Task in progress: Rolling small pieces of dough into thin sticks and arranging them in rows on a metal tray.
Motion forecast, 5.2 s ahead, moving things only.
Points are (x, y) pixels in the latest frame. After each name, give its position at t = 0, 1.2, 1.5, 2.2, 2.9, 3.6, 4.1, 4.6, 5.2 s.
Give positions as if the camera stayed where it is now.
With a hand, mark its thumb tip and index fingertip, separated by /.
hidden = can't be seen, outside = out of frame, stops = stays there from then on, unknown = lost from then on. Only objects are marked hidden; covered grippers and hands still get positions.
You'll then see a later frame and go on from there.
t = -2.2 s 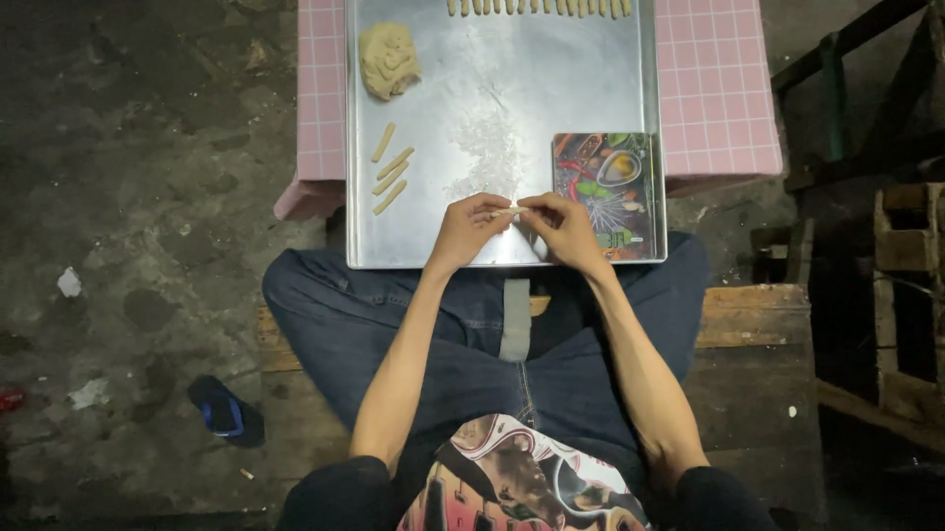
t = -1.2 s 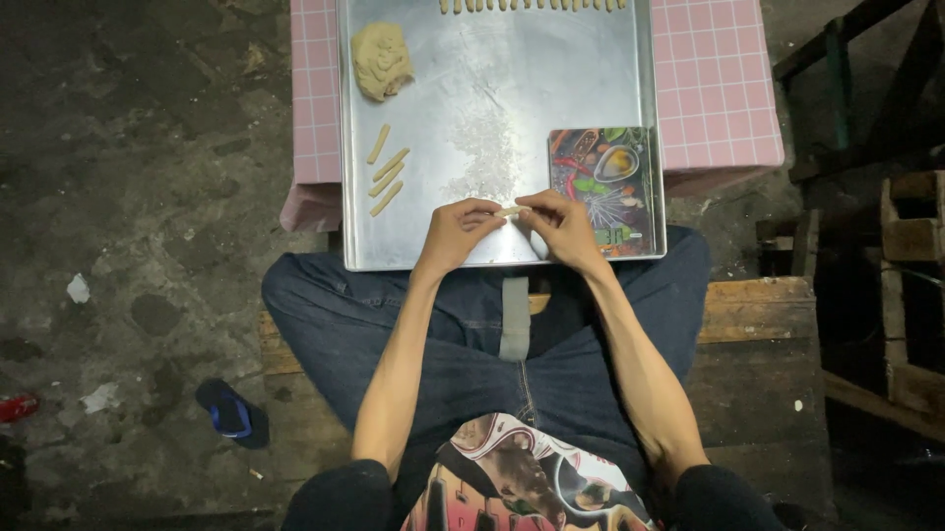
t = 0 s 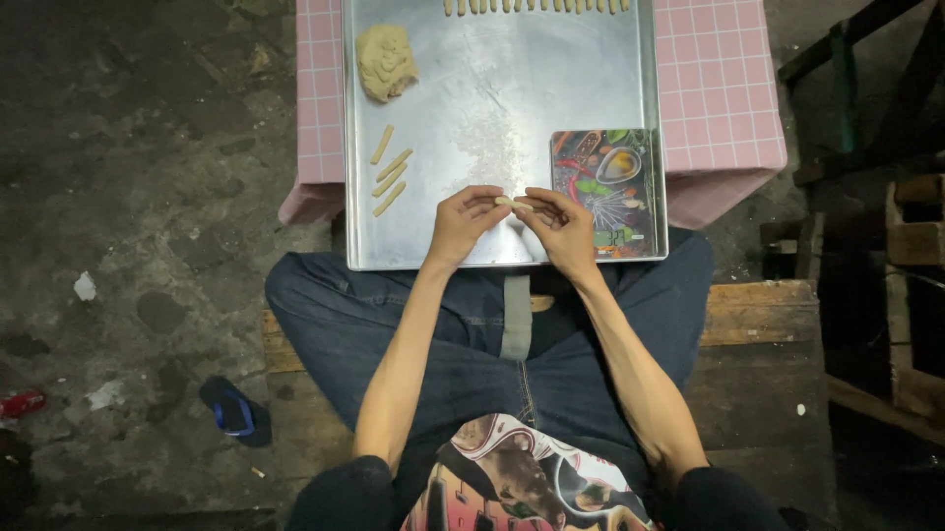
short twisted dough stick: (512, 204) outside stops
thin dough stick: (390, 199) (390, 199) (390, 199) (390, 199) (390, 199) (395, 172) (453, 200) (601, 191) (618, 197)
left hand: (509, 208)/(501, 189) outside outside (432, 1)/outside (430, 5)/outside (401, 186)/(394, 181) (449, 207)/(450, 204) (498, 198)/(505, 200) (483, 191)/(494, 198)
right hand: (517, 212)/(528, 188) (596, 182)/(596, 165) (593, 181)/(592, 166) (593, 184)/(591, 172) (593, 182)/(590, 173) (589, 183)/(587, 176) (518, 237)/(522, 211) (616, 191)/(608, 183) (683, 201)/(675, 181)

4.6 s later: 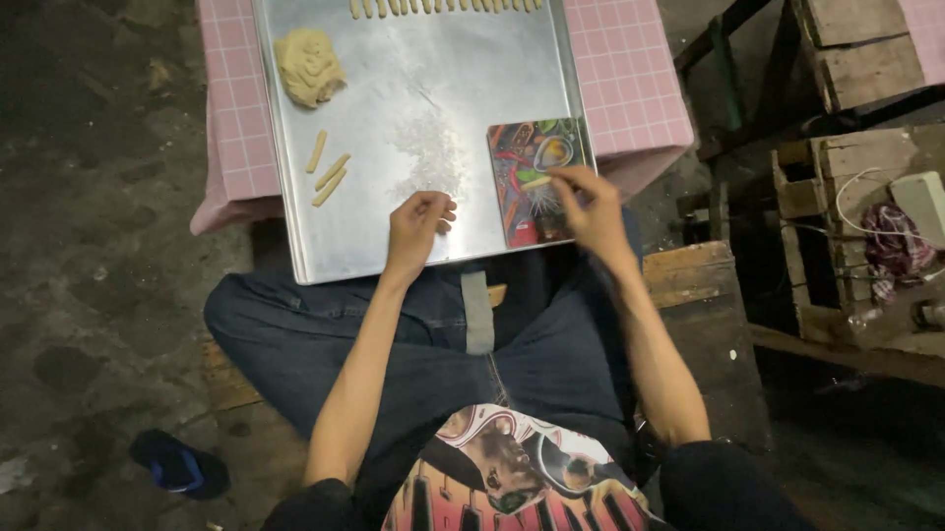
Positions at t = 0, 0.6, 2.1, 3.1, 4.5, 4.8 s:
thin dough stick: (537, 181) (554, 185) (422, 172) (430, 161) (429, 178) (451, 192)
left hand: (442, 197)/(448, 199) (426, 192)/(437, 198) (350, 188)/(355, 192) (378, 187)/(380, 180) (401, 198)/(400, 191) (439, 195)/(445, 187)
right hand: (552, 180)/(544, 173) (611, 183)/(602, 165) (417, 216)/(421, 188) (391, 184)/(421, 149) (419, 221)/(442, 179) (469, 201)/(462, 185)

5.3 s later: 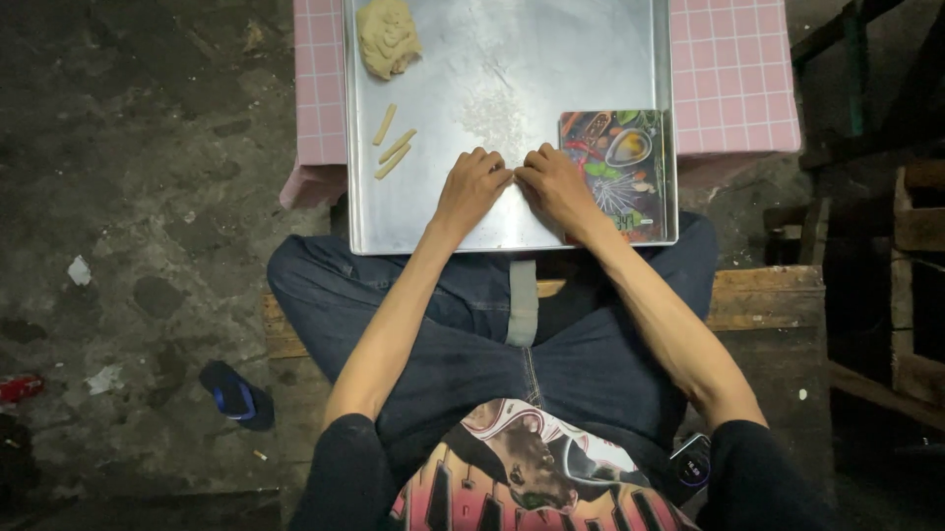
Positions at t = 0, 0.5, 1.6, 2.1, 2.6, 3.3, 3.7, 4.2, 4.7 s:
thin dough stick: (512, 173) (519, 169) (516, 164) (512, 162) (509, 153) (500, 151) (490, 147) (482, 138) (474, 135)
left hand: (512, 178)/(510, 176) (516, 171)/(512, 167) (513, 165)/(511, 168) (512, 162)/(507, 165) (507, 153)/(501, 155) (496, 150)/(491, 155) (491, 146)/(483, 150) (480, 134)/(472, 140) (472, 132)/(464, 136)
right hand: (521, 180)/(518, 178) (528, 176)/(526, 167) (522, 168)/(518, 165) (519, 172)/(516, 166) (517, 157)/(516, 157) (507, 152)/(505, 155) (498, 147)/(495, 151) (489, 139)/(489, 137) (477, 139)/(482, 140)

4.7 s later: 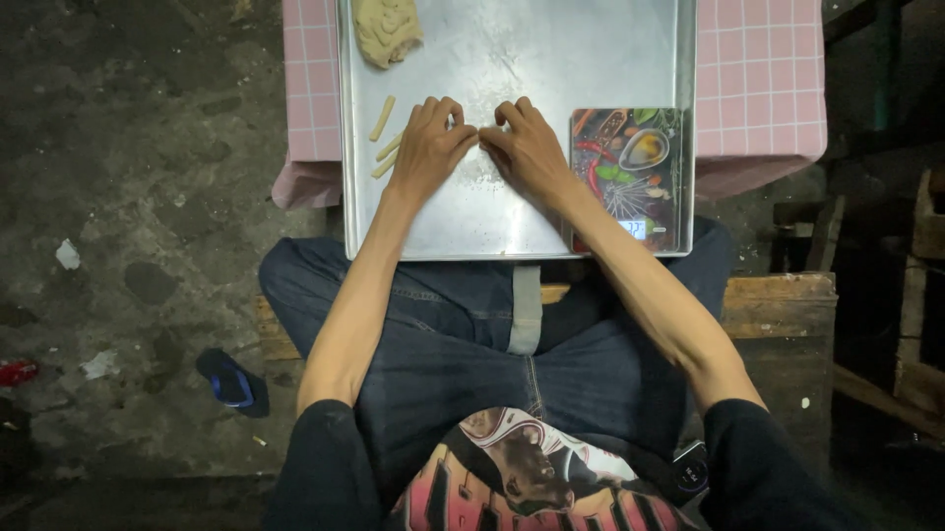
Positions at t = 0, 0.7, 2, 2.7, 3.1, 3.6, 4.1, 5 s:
thin dough stick: (478, 134) (469, 125) (500, 115) (516, 74) (524, 145) (501, 146) (491, 142) (507, 132)
left hand: (477, 131)/(468, 136) (466, 120)/(456, 131) (534, 163)/(520, 120) (555, 59)/(544, 20) (535, 206)/(531, 157) (496, 150)/(493, 150) (492, 146)/(486, 147) (509, 172)/(502, 134)
right hand: (482, 138)/(487, 140) (474, 128)/(475, 128) (599, 244)/(603, 222) (703, 239)/(704, 220) (615, 241)/(623, 231) (511, 158)/(508, 152) (493, 141)/(497, 146) (509, 154)/(509, 123)

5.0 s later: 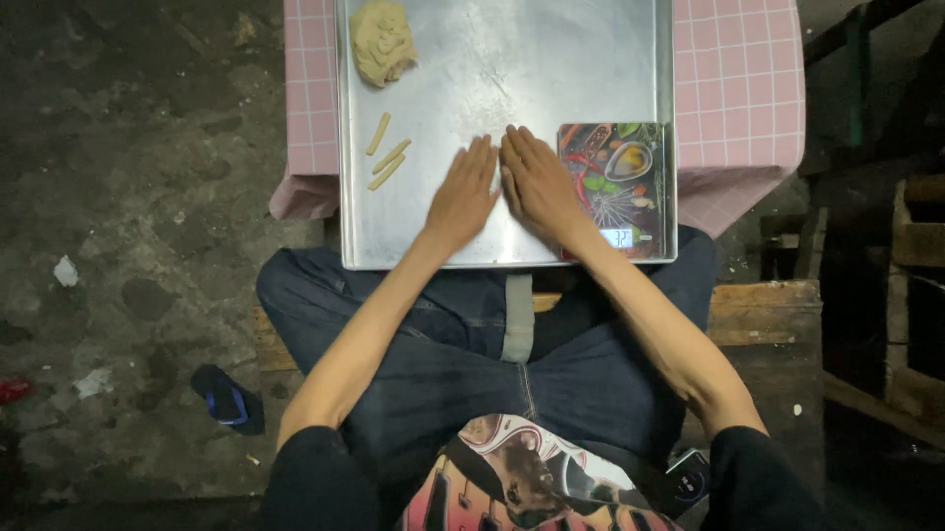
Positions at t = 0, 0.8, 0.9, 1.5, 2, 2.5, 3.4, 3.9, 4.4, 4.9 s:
thin dough stick: (499, 148) (504, 147) (510, 152) (470, 178) (465, 136) (474, 169) (480, 184) stops
left hand: (502, 186)/(495, 150) (530, 196)/(518, 150) (530, 195)/(523, 154) (450, 181)/(459, 162) (515, 115)/(480, 73) (532, 199)/(501, 151) (536, 223)/(509, 181) (478, 196)/(474, 191) (480, 189)/(474, 189) (481, 187)/(480, 177)
right hand: (501, 169)/(501, 139) (595, 221)/(600, 185) (589, 228)/(596, 194) (565, 239)/(570, 228) (573, 263)/(574, 240) (561, 262)/(561, 243) (550, 264)/(553, 244) (500, 201)/(493, 188) (478, 187)/(481, 191) (492, 184)/(486, 182)

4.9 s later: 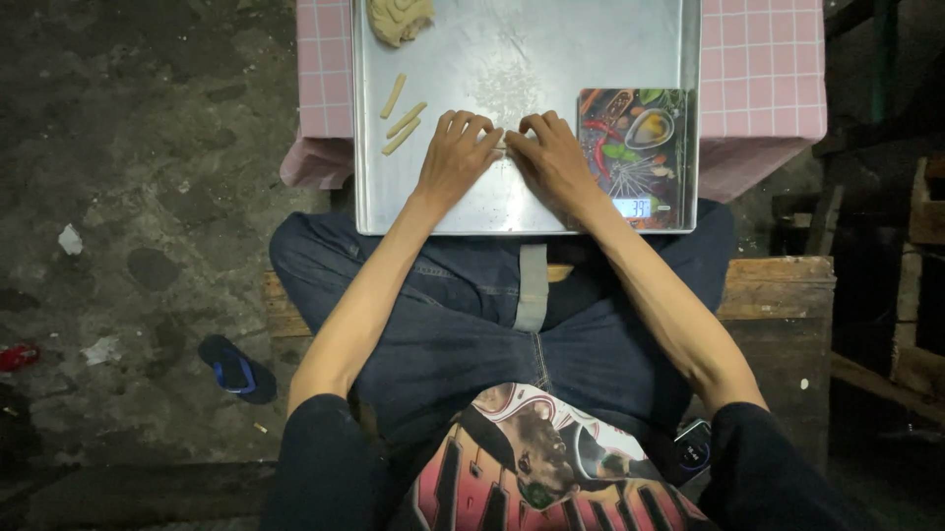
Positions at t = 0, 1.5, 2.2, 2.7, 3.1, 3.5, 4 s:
thin dough stick: (502, 145) (503, 139) (506, 95) (507, 149) (503, 169) (510, 167) (532, 172)
left hand: (498, 149)/(498, 138) (529, 185)/(522, 140) (558, 73)/(537, 33) (557, 196)/(535, 157) (481, 188)/(476, 163) (482, 171)/(484, 163) (520, 159)/(517, 144)
right hand: (511, 145)/(504, 143) (583, 207)/(584, 183) (606, 219)/(612, 196) (566, 200)/(574, 180) (531, 181)/(530, 173) (536, 174)/(536, 167) (552, 167)/(546, 160)

